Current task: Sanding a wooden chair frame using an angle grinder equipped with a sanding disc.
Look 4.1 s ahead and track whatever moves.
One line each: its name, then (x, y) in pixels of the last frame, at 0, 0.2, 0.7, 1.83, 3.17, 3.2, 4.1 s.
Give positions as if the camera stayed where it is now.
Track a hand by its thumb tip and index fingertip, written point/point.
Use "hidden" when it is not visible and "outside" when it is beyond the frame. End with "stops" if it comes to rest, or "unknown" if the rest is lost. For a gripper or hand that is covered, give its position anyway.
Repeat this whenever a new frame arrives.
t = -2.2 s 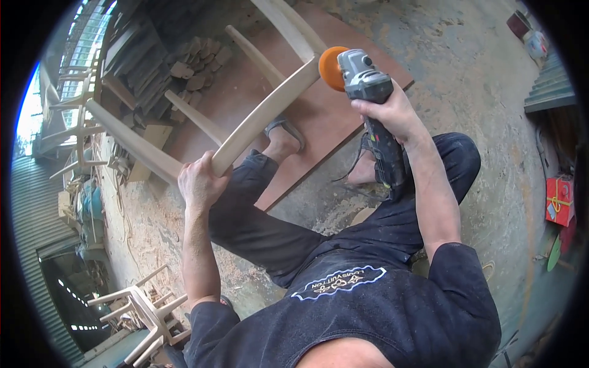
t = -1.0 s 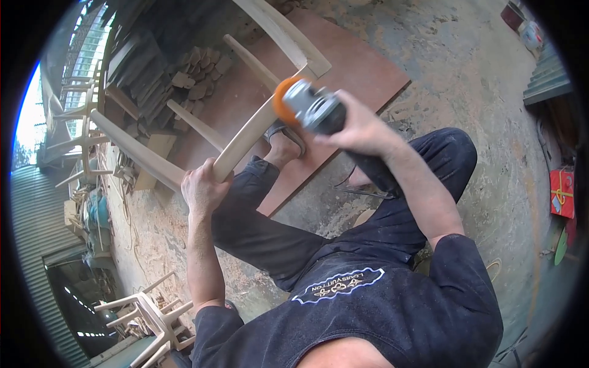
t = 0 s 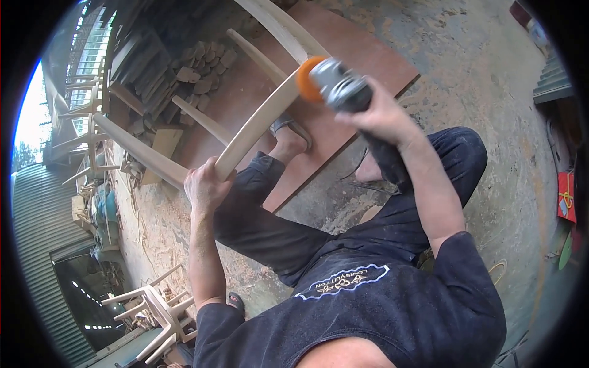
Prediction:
angle grinder with orange sanding disc: (352, 99) (392, 87) (358, 112) (349, 119) (334, 125) (328, 134) (326, 151)
unfinished wooden chair frame: (258, 121) (261, 113) (246, 120) (253, 128) (250, 131) (251, 131) (237, 134)
left hand: (231, 172)/(219, 162) (237, 164)/(225, 148) (241, 161)/(227, 148) (247, 153)/(234, 142) (247, 155)/(233, 144) (246, 156)/(233, 145) (235, 172)/(228, 157)
right hand: (338, 120)/(346, 93) (373, 86)/(379, 75) (343, 136)/(353, 101) (332, 137)/(334, 113) (323, 151)/(326, 118) (317, 161)/(322, 123) (316, 181)/(321, 139)

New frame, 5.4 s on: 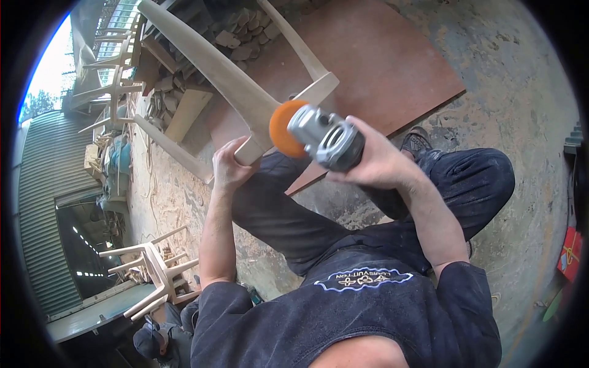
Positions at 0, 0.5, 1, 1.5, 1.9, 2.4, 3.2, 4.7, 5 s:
angle grinder with orange sanding disc: (336, 147) (329, 145) (326, 163) (360, 133) (361, 133) (329, 144) (356, 115) (368, 148) (317, 170)
unfinished wooden chair frame: (256, 112) (250, 110) (252, 116) (258, 121) (259, 119) (263, 91) (242, 103) (264, 115) (258, 120)
left hand: (257, 157)/(251, 141) (256, 158)/(249, 140) (254, 160)/(246, 143) (252, 160)/(245, 142) (253, 160)/(246, 142) (256, 129)/(240, 117) (241, 146)/(227, 132) (202, 98)/(213, 93) (203, 105)/(217, 96)
right hand: (328, 179)/(331, 135) (323, 180)/(321, 131) (322, 201)/(324, 153) (349, 153)/(348, 128) (350, 153)/(347, 130) (318, 168)/(333, 137) (347, 123)/(342, 103) (369, 124)/(362, 128) (300, 199)/(329, 157)

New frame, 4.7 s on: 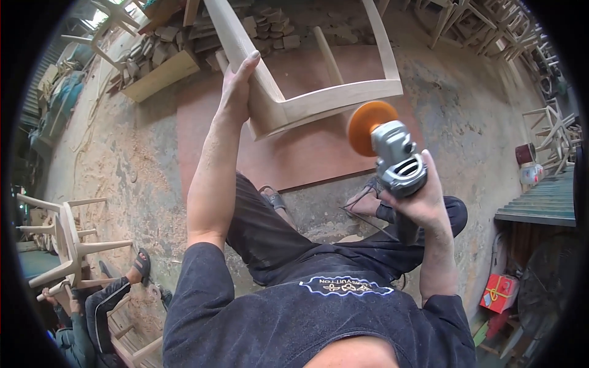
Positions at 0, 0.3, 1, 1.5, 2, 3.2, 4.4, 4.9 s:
angle grinder with orange sanding disc: (399, 169) (368, 172) (346, 157) (327, 164) (347, 150) (396, 122) (401, 136) (389, 141)
unfinished wooden chair frame: (294, 109) (294, 109) (287, 116) (280, 112) (281, 119) (292, 123) stops
left hand: (254, 57)/(253, 61) (258, 64)/(259, 65) (260, 73)/(257, 71) (262, 77)/(257, 74) (258, 78)/(254, 76) (248, 81)/(250, 79) stops
right hand: (415, 153)/(393, 155) (349, 192)/(373, 166) (336, 190)/(351, 153) (322, 201)/(335, 154) (336, 185)/(347, 142) (377, 137)/(382, 118) (384, 153)/(389, 131) (375, 162)/(383, 133)

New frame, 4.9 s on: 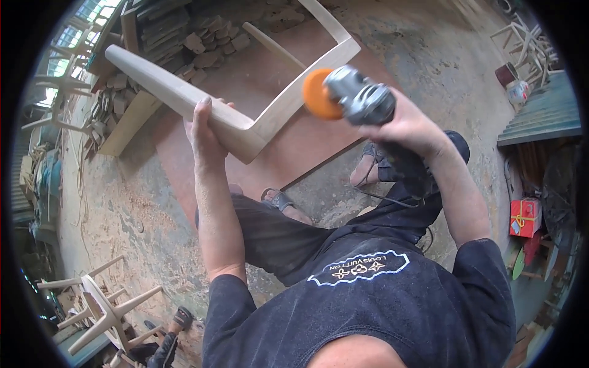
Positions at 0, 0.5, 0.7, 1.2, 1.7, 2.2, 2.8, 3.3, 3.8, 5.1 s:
angle grinder with orange sanding disc: (368, 107) (325, 131) (347, 102) (413, 105) (403, 139) (346, 169) (359, 142) (408, 120) (351, 135) (323, 167)
unfinished wooden chair frame: (265, 123) (250, 131) (261, 127) (245, 96) (266, 93) (275, 121) (280, 125) (275, 124) (268, 135) (252, 144)
left hand: (204, 101)/(208, 96) (205, 100)/(209, 97) (205, 100)/(209, 96) (186, 108)/(167, 110) (206, 97)/(176, 94) (213, 118)/(179, 113) (210, 124)/(179, 115) (204, 128)/(173, 122) (212, 128)/(180, 117) (216, 123)/(185, 110)
right hand: (361, 134)/(360, 101) (331, 169)/(325, 126) (341, 133)/(341, 93) (404, 119)/(400, 100) (393, 163)/(397, 129) (338, 202)/(349, 160) (353, 170)/(361, 135) (398, 127)/(395, 113) (355, 166)/(353, 126) (331, 198)/(334, 158)

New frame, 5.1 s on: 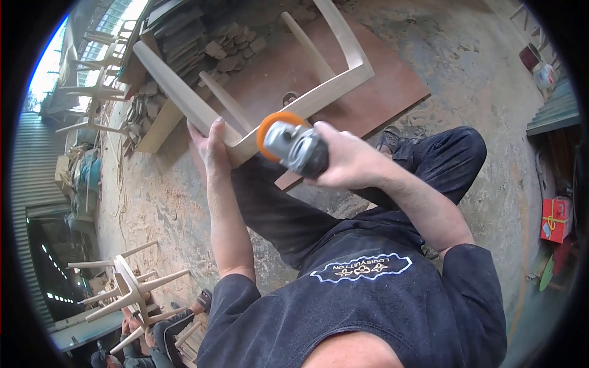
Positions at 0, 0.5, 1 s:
angle grinder with orange sanding disc: (304, 152) (384, 103) (343, 129)
unfinished wooden chair frame: (254, 136) (273, 120) (269, 126)
right hand: (311, 180)/(316, 143) (370, 118)/(373, 100) (341, 156)/(349, 123)

